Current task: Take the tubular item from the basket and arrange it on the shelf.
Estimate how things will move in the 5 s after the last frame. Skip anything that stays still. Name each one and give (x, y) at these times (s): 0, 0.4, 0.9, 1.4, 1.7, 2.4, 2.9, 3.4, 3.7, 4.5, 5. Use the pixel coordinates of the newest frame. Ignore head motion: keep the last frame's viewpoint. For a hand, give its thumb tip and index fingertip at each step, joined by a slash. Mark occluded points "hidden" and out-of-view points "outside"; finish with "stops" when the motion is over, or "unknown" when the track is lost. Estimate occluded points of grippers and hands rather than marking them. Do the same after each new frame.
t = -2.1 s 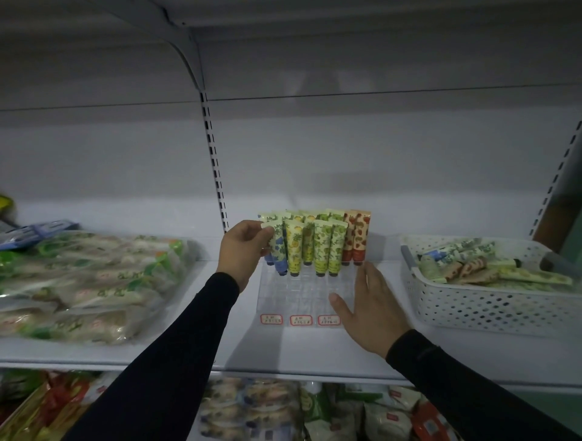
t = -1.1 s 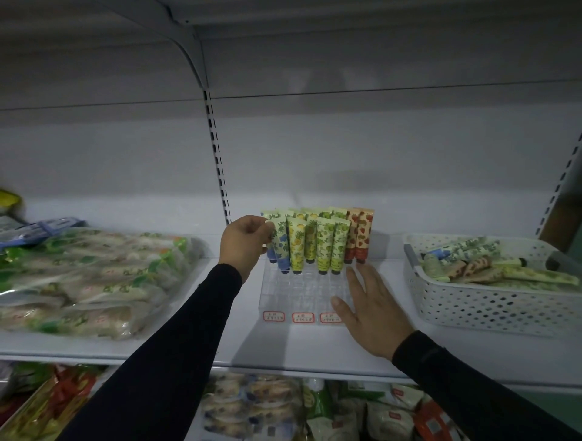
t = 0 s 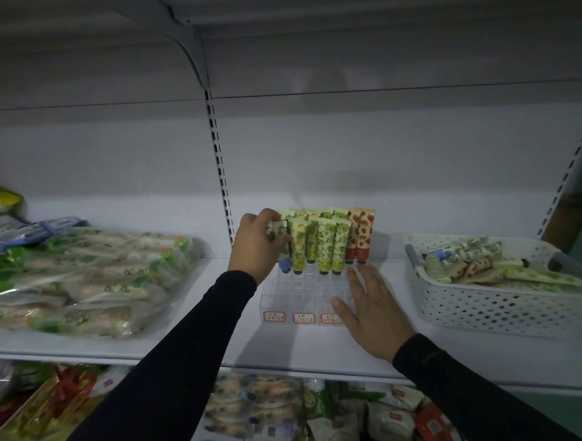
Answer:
yellow-green hand cream tube: hidden hidden hidden hidden hidden hidden hidden hidden (508, 271) (536, 238) (519, 235)
red-patterned hand cream tube: hidden hidden hidden hidden hidden hidden hidden (495, 261) (501, 273) (468, 250) (446, 235)
red-patterned hand cream tube: hidden hidden hidden hidden hidden hidden hidden (484, 260) (495, 260) (496, 256) (433, 222)
left hand: (287, 232)/(280, 219) (281, 231)/(279, 215) (284, 238)/(283, 216) (284, 236)/(288, 218) (283, 238)/(286, 218) (277, 244)/(272, 235) (388, 243)/(377, 226) (508, 268)/(477, 259) (505, 281)/(480, 272) (508, 278)/(482, 250) (465, 226)/(443, 218)
right hand: (340, 300)/(349, 266) (340, 299)/(349, 265) (340, 300)/(350, 265) (339, 299)/(350, 265) (340, 300)/(350, 265) (343, 297)/(352, 264) (444, 247)/(440, 229) (516, 269)/(507, 253) (515, 270)/(506, 262) (533, 237)/(532, 223) (512, 217)/(504, 201)

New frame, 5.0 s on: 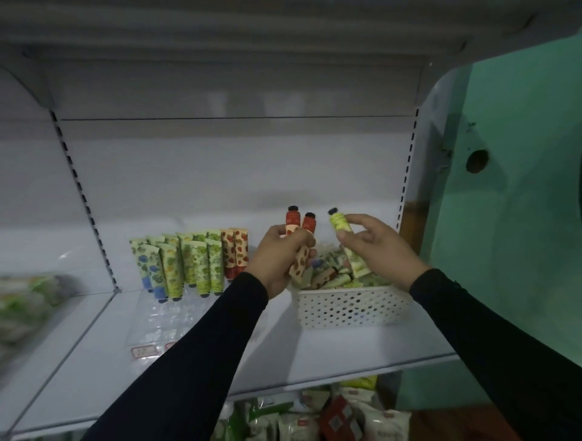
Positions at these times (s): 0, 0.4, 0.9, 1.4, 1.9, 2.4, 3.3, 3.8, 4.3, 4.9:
yellow-green hand cream tube: (348, 243) (239, 301) (154, 298) (146, 274) (146, 273) (151, 276) (154, 276) stops
red-patterned hand cream tube: (303, 247) (202, 284) (154, 322) (119, 327) (119, 336) (119, 337) (119, 337) (119, 337) (112, 335) (177, 314)
red-patterned hand cream tube: (292, 236) (185, 275) (131, 311) (97, 314) (98, 321) (98, 321) (100, 321) (100, 321) (89, 321) (152, 303)
left hand: (312, 238)/(303, 232) (224, 264)/(217, 264) (169, 306)/(157, 300) (134, 302)/(111, 304) (133, 312)/(114, 310) (135, 313)/(114, 309) (136, 315)/(117, 310) (136, 314)/(116, 311) (129, 311)/(104, 312) (187, 318)/(173, 297)
right hand: (339, 229)/(339, 215) (254, 295)/(250, 278) (203, 268)/(202, 281) (195, 245)/(196, 246) (188, 241)/(192, 251) (188, 242)/(193, 253) (187, 244)/(199, 257) (185, 245)/(199, 261) (188, 239)/(204, 261) (190, 278)/(193, 285)

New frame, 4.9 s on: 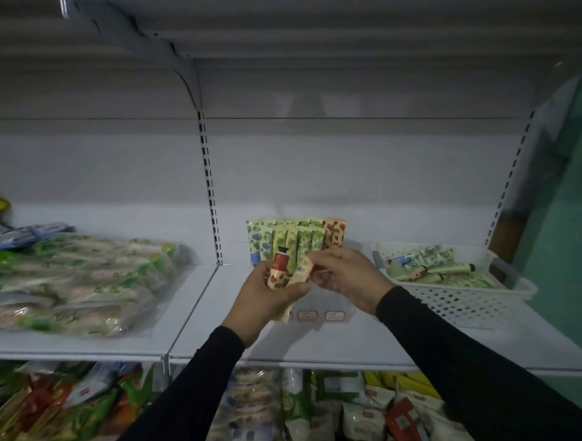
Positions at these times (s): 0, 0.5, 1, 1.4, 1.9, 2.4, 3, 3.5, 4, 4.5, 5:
red-patterned hand cream tube: (296, 285) (319, 268) (334, 292) (351, 248) (333, 246) (330, 248) (329, 249) (329, 249) (328, 249) (334, 248) (334, 248)
red-patterned hand cream tube: (278, 272) (266, 256) (289, 259) (242, 277) (234, 280) (235, 283) (237, 284) (237, 283) (237, 284) (226, 275) (306, 268)
left hand: (311, 288)/(291, 270) (297, 265)/(283, 257) (311, 262)/(306, 265) (252, 272)/(252, 282) (242, 275)/(242, 287) (245, 278)/(244, 291) (244, 285)/(243, 294) (244, 286)/(243, 292) (243, 286)/(242, 294) (236, 273)/(234, 288) (308, 262)/(305, 256)
right hand: (309, 255)/(306, 263) (332, 264)/(328, 288) (321, 269)/(322, 262) (356, 226)/(353, 230) (338, 228)/(337, 232) (334, 227)/(334, 237) (331, 229)/(332, 235) (330, 230)/(331, 237) (329, 229)/(331, 237) (344, 220)/(351, 244) (322, 271)/(321, 272)

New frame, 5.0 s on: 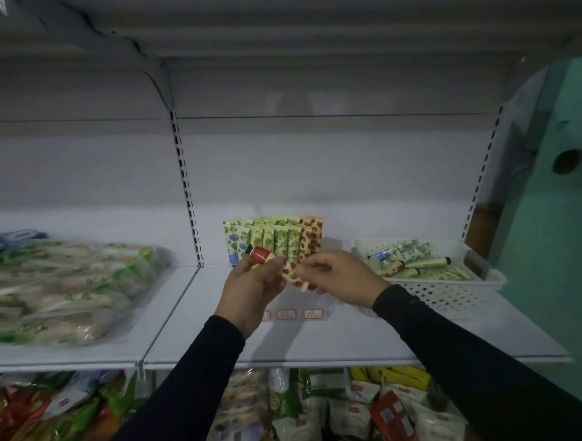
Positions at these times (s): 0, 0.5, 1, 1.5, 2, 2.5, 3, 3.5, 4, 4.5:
red-patterned hand cream tube: (280, 267) (311, 257) (330, 238) (320, 248) stops
left hand: (282, 261)/(280, 256) (298, 269)/(299, 271) (289, 306)/(273, 293) (290, 307)/(272, 288) (290, 307)/(273, 286) (291, 309)/(273, 285) (291, 309)/(273, 287) (292, 309)/(274, 286) (291, 308)/(273, 291) (382, 249)/(370, 232)
right hand: (295, 270)/(296, 271) (325, 239)/(320, 241) (341, 218)/(337, 220) (325, 229)/(323, 232) (323, 229)/(322, 236) (322, 226)/(327, 239) (315, 226)/(323, 238) (315, 228)/(324, 243) (342, 221)/(341, 229) (422, 243)/(421, 237)

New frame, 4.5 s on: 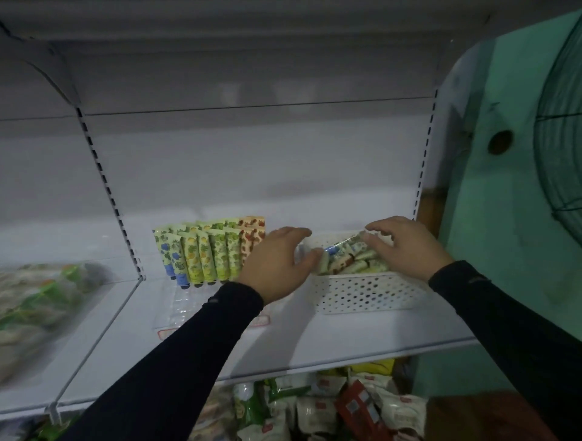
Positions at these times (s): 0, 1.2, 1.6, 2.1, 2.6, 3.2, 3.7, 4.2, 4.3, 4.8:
blue-patterned hand cream tube: hidden (375, 231) (390, 225) (365, 243) (372, 232) (339, 209) (319, 212) (225, 238) (195, 250) (121, 290)
bunch of blue-patterned hand cream tubes: hidden (356, 243) (347, 232) (344, 209) (350, 231) (327, 224) (305, 228) (213, 263) (181, 273) (109, 308)
green-patterned hand cream tube: hidden hidden hidden hidden hidden (378, 262) (373, 237) (301, 235) (285, 242) (240, 264)
left hand: (319, 247)/(309, 228) (361, 247)/(348, 247) (350, 236)/(348, 236) (352, 204)/(350, 213) (364, 213)/(368, 213) (355, 222)/(343, 220) (335, 211)/(328, 214) (252, 247)/(227, 256) (216, 257)/(197, 265) (146, 291)/(131, 301)
right hand: (363, 236)/(364, 229) (374, 228)/(383, 233) (394, 203)/(394, 211) (357, 226)/(357, 212) (368, 214)/(372, 222) (377, 261)/(367, 253) (370, 245)/(371, 234) (300, 235)/(305, 208) (280, 244)/(291, 219) (242, 242)/(259, 260)

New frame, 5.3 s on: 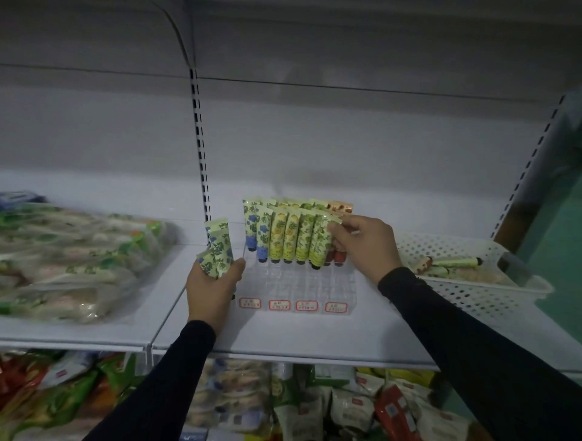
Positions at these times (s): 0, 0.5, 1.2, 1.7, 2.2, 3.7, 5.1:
blue-patterned hand cream tube: (221, 252) (226, 252) (227, 253) (227, 252) (227, 252) (290, 249) (257, 233)
bunch of blue-patterned hand cream tubes: (211, 268) (214, 267) (214, 267) (214, 267) (214, 268) (269, 274) (199, 268)
green-patterned hand cream tube: (322, 242) (318, 247) (317, 247) (317, 248) (318, 247) (319, 226) (319, 226)
left hand: (240, 260)/(230, 265) (247, 262)/(232, 261) (247, 262)/(234, 262) (247, 261)/(234, 260) (246, 261)/(234, 264) (303, 272)/(295, 273) (222, 266)/(206, 272)
right hand: (332, 222)/(336, 235) (326, 226)/(329, 244) (326, 226)/(328, 242) (324, 226)/(333, 245) (325, 227)/(336, 244) (297, 238)/(296, 251) (263, 205)/(264, 217)

